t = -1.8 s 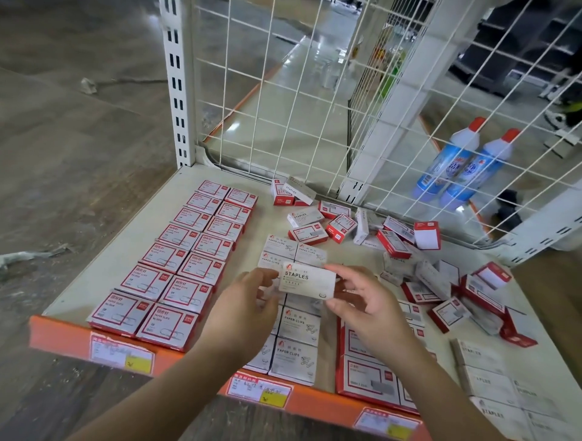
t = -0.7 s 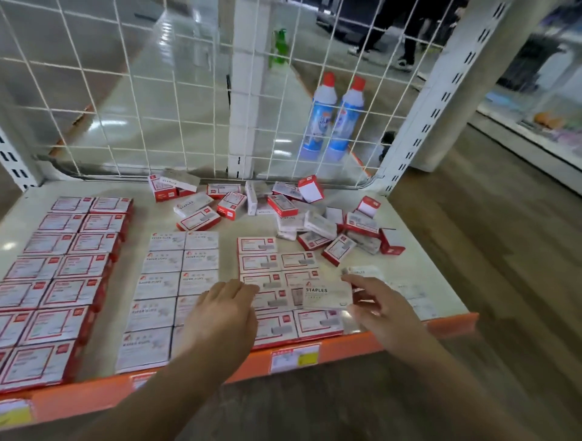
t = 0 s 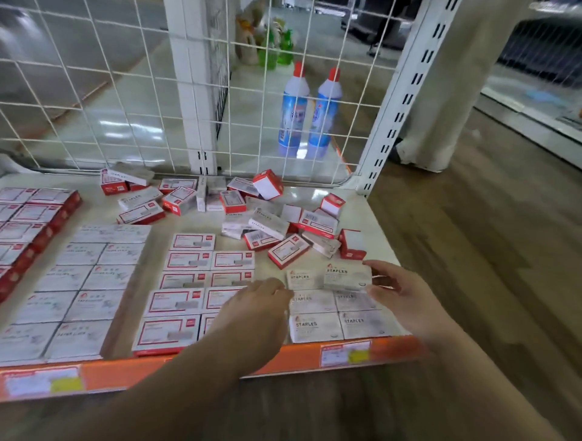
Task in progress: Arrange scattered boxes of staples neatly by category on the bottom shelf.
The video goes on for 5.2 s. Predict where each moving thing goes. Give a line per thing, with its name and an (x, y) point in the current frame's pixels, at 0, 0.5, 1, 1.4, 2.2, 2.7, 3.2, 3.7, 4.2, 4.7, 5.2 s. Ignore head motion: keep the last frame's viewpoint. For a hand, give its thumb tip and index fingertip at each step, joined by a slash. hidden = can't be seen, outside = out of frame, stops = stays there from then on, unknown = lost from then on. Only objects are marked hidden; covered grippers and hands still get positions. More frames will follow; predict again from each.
white staples box: (347, 276) (358, 273) (348, 277) stops
red and white paper clip box: (352, 244) (352, 244) (352, 244) (352, 244) (353, 242) (361, 241) (330, 286) (313, 292) (308, 302) (302, 290) (308, 311)
left hand: (290, 301)/(300, 274) (336, 298)/(337, 270) (336, 293)/(339, 271) (334, 296)/(339, 271) (329, 280)/(333, 259) (312, 282)/(318, 260) (311, 280)/(317, 237) (307, 285)/(311, 254) (292, 281)/(296, 283) (283, 276)/(287, 277) (295, 278)/(296, 252)
right hand: (364, 285)/(357, 262) (379, 275)/(367, 259) (358, 275)/(354, 262) (350, 286)/(350, 259) (341, 245)/(362, 250) (355, 242)/(372, 250) (336, 282)/(345, 275) (335, 278)/(333, 270) (319, 291)/(319, 271) (312, 294)/(310, 289) (312, 303)/(317, 294)

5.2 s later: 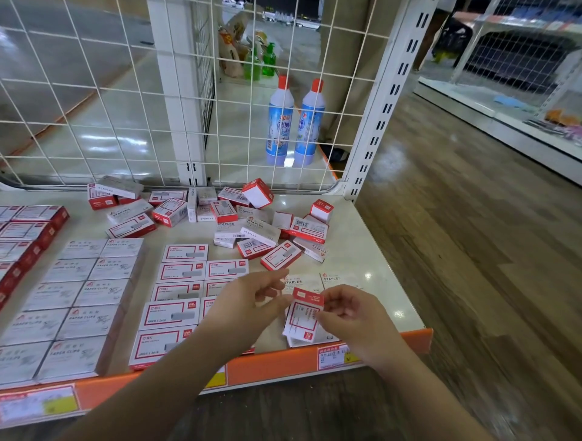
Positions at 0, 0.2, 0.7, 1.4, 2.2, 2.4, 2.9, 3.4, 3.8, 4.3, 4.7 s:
red and white paper clip box: (304, 315) (302, 316) (298, 298) (300, 278) (285, 283) (258, 280) (153, 246) (82, 232) (62, 212) (61, 200) (39, 188)
left hand: (290, 283)/(289, 257) (293, 292)/(298, 276) (285, 277)/(285, 286) (281, 284)/(286, 275) (267, 296)/(263, 271) (220, 293)/(222, 264) (77, 275)/(101, 255) outside/(9, 249) outside (13, 223)/(10, 195) (12, 215)/(22, 199)
right hand: (307, 307)/(311, 297) (305, 306)/(308, 296) (292, 312)/(304, 284) (303, 292)/(304, 260) (292, 297)/(288, 266) (263, 294)/(260, 267) (169, 258)/(165, 239) (98, 240)/(99, 227) (73, 219)/(84, 205) (67, 203)/(85, 190) (51, 192)/(57, 179)

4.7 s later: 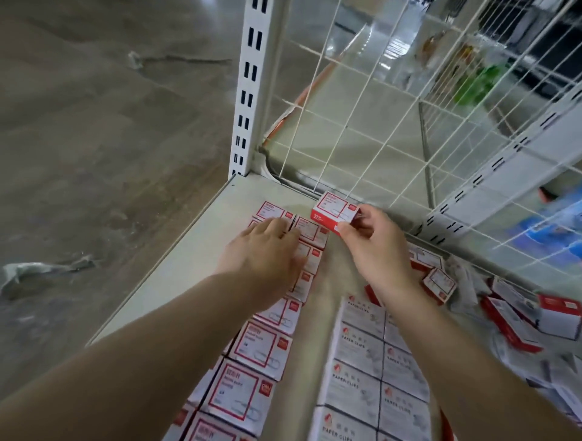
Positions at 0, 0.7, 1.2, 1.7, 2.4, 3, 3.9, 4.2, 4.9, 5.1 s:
red and white paper clip box: (335, 212) (295, 202) (287, 199) stops
red and white paper clip box: (439, 286) (439, 286) (439, 286) (439, 286) (439, 286) (437, 286) (434, 286) (445, 291) (420, 337) (411, 339)
left hand: (312, 241)/(309, 214) (307, 233)/(304, 221) (310, 232)/(309, 214) (308, 232)/(307, 217) (313, 248)/(306, 217) (389, 331)/(385, 308) (412, 335)/(407, 314) (403, 330)/(408, 297) (419, 327)/(400, 294) (404, 318)/(392, 305)
right hand: (341, 220)/(345, 202) (309, 204)/(304, 205) (298, 200)/(294, 197) (298, 202)/(294, 197) (347, 216)/(338, 205) (428, 284)/(417, 272) (423, 293)/(433, 285) (432, 299)/(443, 283) (426, 361)/(420, 293) (419, 366)/(412, 296)

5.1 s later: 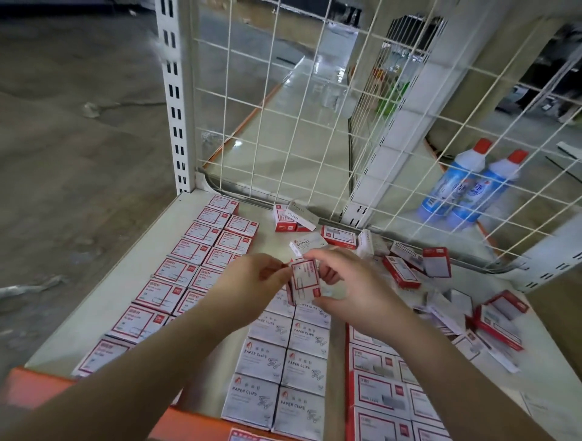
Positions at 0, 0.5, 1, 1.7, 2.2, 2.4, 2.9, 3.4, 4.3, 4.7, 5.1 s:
red and white paper clip box: (305, 281) (298, 273) (301, 274) (292, 276) (283, 251) (276, 236) (263, 209) (249, 209) stops
left hand: (293, 265)/(293, 262) (280, 257)/(284, 265) (284, 275)/(282, 262) (273, 274)/(274, 257) (246, 249)/(245, 233) (236, 245)/(238, 218) (242, 223)/(243, 208) (244, 223)/(242, 215) (243, 223)/(243, 214) (243, 223)/(244, 214) (243, 226)/(243, 209)
right hand: (307, 295)/(295, 248) (285, 295)/(296, 262) (306, 292)/(301, 252) (299, 294)/(296, 254) (286, 266)/(288, 242) (279, 248)/(283, 227) (266, 217)/(267, 199) (253, 216)/(249, 210) (253, 207)/(257, 196) (252, 210)/(251, 209) (252, 208)/(249, 205)

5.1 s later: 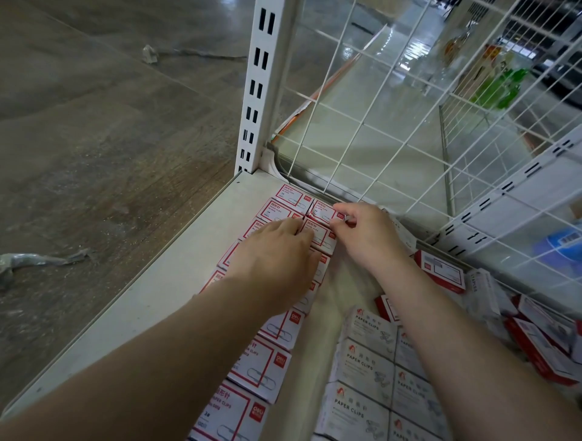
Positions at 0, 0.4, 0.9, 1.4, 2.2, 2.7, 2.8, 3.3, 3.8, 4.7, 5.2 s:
white staples box: (405, 235) (405, 235) (400, 233) (403, 243) (476, 346) outside outside outside outside outside outside
left hand: (325, 241)/(323, 212) (346, 256)/(346, 234) (389, 292)/(386, 278) (390, 296)/(391, 280) (408, 353)/(398, 331) (430, 433)/(420, 380) outside/(430, 405) outside outside/(418, 378) outside outside
right hand: (334, 212)/(327, 205) (395, 227)/(385, 206) (406, 244)/(411, 225) (407, 255)/(415, 245) (473, 368)/(479, 318) outside/(499, 425) outside/(506, 424) outside/(531, 433) outside outside outside

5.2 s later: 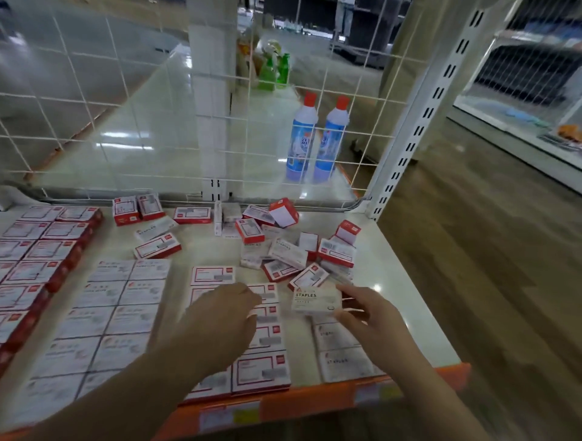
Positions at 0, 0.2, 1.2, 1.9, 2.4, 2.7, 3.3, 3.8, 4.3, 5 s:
white staples box: (316, 301) (345, 290) (328, 275) (328, 286) stops
red and white staples box with barcode: (336, 252) (336, 252) (336, 252) (336, 252) (336, 252) (336, 252) (336, 252) (336, 252) (336, 252) (327, 266)
left hand: (264, 298)/(274, 277) (302, 313)/(307, 293) (340, 321)/(339, 300) (335, 312)/(337, 301) (334, 310)/(337, 301) (333, 311)/(337, 296) (333, 309)/(337, 289) (335, 304)/(337, 280) (330, 300)/(332, 285) (291, 284)/(290, 250)
right hand: (332, 307)/(329, 282) (358, 294)/(355, 271) (338, 275)/(338, 259) (341, 288)/(336, 262) (338, 282)/(328, 270) (338, 283)/(326, 273) (338, 288)/(327, 272) (350, 272)/(347, 261) (343, 262)/(348, 238) (341, 266)/(340, 257)

